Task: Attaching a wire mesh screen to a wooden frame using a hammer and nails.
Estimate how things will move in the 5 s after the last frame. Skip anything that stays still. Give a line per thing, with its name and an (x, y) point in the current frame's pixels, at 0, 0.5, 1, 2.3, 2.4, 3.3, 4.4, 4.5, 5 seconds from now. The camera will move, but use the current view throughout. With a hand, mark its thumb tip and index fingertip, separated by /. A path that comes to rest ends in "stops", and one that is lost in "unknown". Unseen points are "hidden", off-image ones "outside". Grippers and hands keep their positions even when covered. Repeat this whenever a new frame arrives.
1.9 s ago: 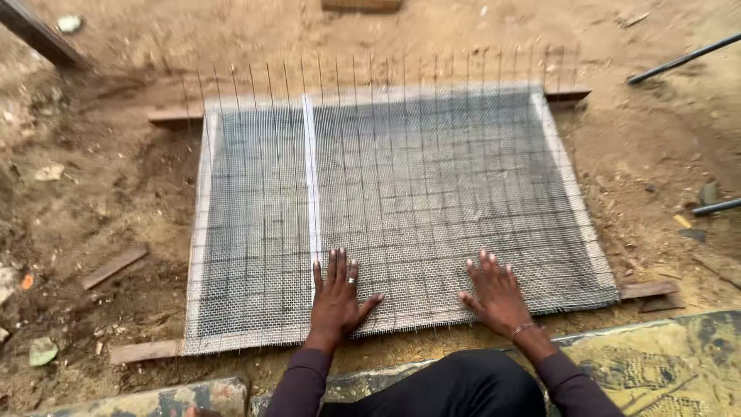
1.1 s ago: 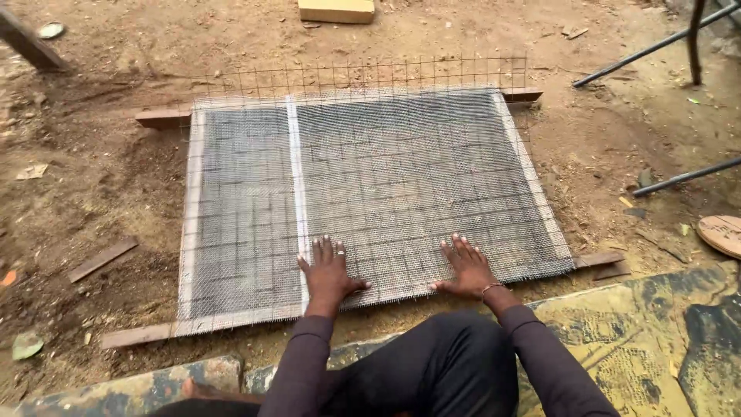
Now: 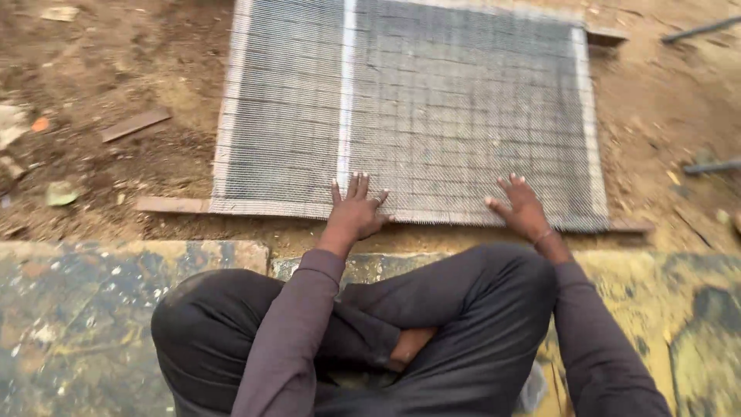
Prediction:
small clear plastic bag of nails: (531, 387) (531, 387) (531, 387) (531, 387) (531, 387) (553, 359) (553, 288) (554, 287) hidden
left hand: (393, 216)/(386, 191) (390, 205)/(390, 196) (386, 217)/(383, 201) (399, 208)/(391, 195) (400, 207)/(392, 195) (417, 192)/(406, 179) (407, 203)/(420, 195) (407, 206)/(420, 197) (400, 210)/(402, 212)
right hand: (488, 205)/(501, 179) (425, 180)/(436, 149) (412, 217)/(411, 184) (602, 314)/(613, 300) (594, 357)/(612, 339) (579, 357)/(577, 352) (548, 301)/(548, 300) (547, 300)/(552, 303) (548, 293)/(548, 292)

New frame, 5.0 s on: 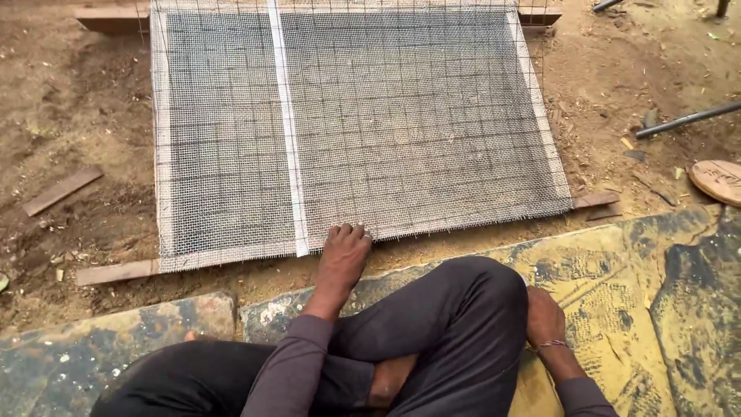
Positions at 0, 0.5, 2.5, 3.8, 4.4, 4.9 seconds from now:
right hand: (518, 297)/(518, 295) (524, 280)/(531, 283) (360, 39)/(363, 24) (362, 206)/(370, 206) (335, 212)/(344, 211) (324, 217)/(331, 213)

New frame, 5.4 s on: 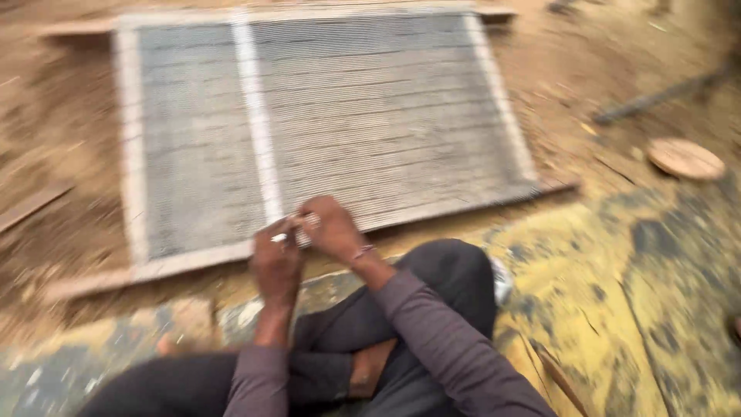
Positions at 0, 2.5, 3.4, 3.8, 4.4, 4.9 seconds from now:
ball-peen hammer with wooden handle: (560, 375) (439, 175) (157, 276) (146, 288) (150, 291) (156, 291)
small metal nail: (296, 222) hidden hidden (152, 279) (154, 282) (145, 283)
left hand: (293, 229)/(291, 223) (175, 273)/(174, 267) (167, 282)/(167, 271) (161, 281)/(124, 270) (155, 283)/(129, 270) (149, 283)/(120, 276)
right hand: (296, 222)/(302, 213) (496, 206)/(486, 177) (228, 305)/(230, 282) (215, 310)/(216, 290) stops

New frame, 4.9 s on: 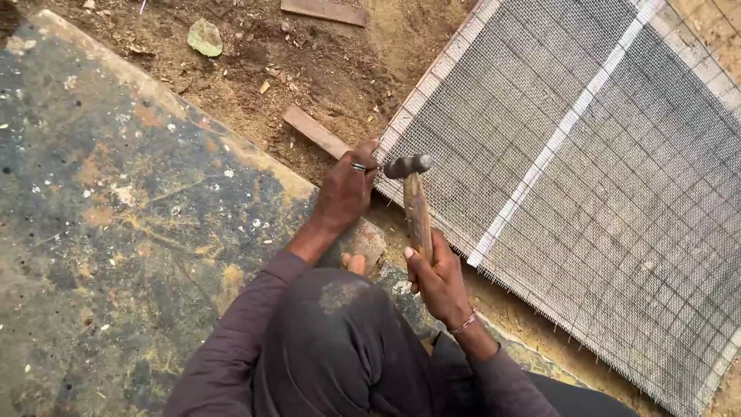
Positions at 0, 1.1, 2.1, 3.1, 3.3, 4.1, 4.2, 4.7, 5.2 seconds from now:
ball-peen hammer with wooden handle: (417, 212) (421, 212) (432, 212) (424, 211) (422, 211) (414, 209) (413, 209) (425, 213) (404, 202)
left hand: (376, 169)/(375, 147) (377, 177)/(369, 142) (412, 213)/(381, 150) (411, 205)/(372, 140) (409, 207)/(374, 140) (406, 202)/(366, 139) (405, 201)/(366, 138) (405, 203)/(362, 138) (402, 200)/(363, 132)

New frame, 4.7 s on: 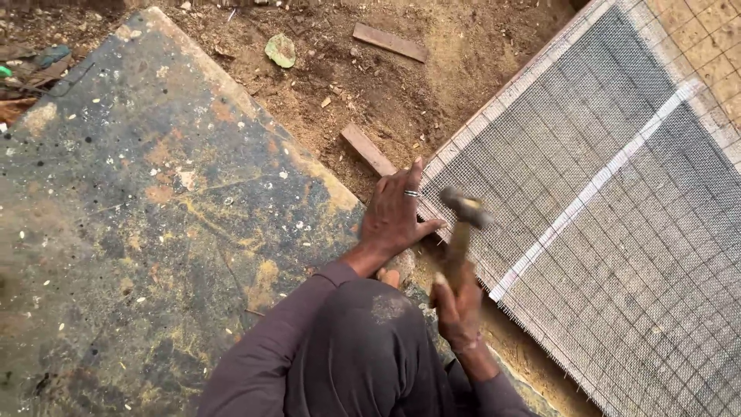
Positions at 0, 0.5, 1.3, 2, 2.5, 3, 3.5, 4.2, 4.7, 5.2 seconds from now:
ball-peen hammer with wooden handle: (459, 243) (446, 230) (465, 234) (464, 230) (475, 242) (484, 267) (490, 363) hidden hidden outside
left hand: (439, 230)/(413, 163) (436, 227)/(413, 157) (440, 229)/(415, 162) (445, 232)/(413, 163) (441, 231)/(415, 161) (414, 223)/(399, 153) (402, 209)/(400, 170) (471, 355)/(496, 327) outside (437, 335)/(459, 297)
right hand: (440, 275)/(443, 270) (429, 262)/(435, 255) (441, 269)/(443, 260) (441, 263)/(444, 264) (449, 276)/(455, 273) (449, 283)/(454, 275) (451, 365)/(466, 345) (416, 302)/(420, 294) (434, 302)/(437, 290) outside

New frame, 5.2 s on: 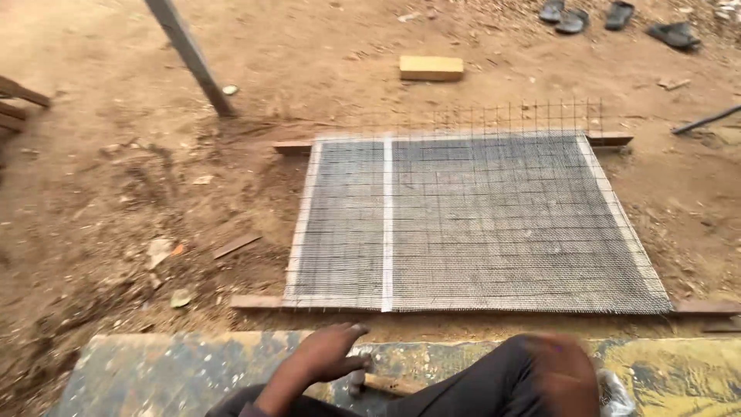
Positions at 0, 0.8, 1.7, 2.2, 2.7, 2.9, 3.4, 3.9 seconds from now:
ball-peen hammer with wooden handle: (386, 383) (386, 383) (386, 383) (386, 383) (386, 383) (389, 385) (401, 324) (428, 315)
small clear plastic bag of nails: (615, 393) (631, 402) stops
small metal nail: hidden hidden hidden (430, 329) (368, 283) (375, 285) (364, 292) (359, 298)
left hand: (365, 365)/(363, 331) (373, 369)/(372, 337) (417, 347)/(414, 328) (428, 336)/(426, 330) (368, 282)/(366, 282) (377, 288)/(376, 282) (365, 291)/(367, 287) (359, 298)/(362, 294)
right hand: (539, 355)/(539, 341) (622, 416)/(626, 415) unknown

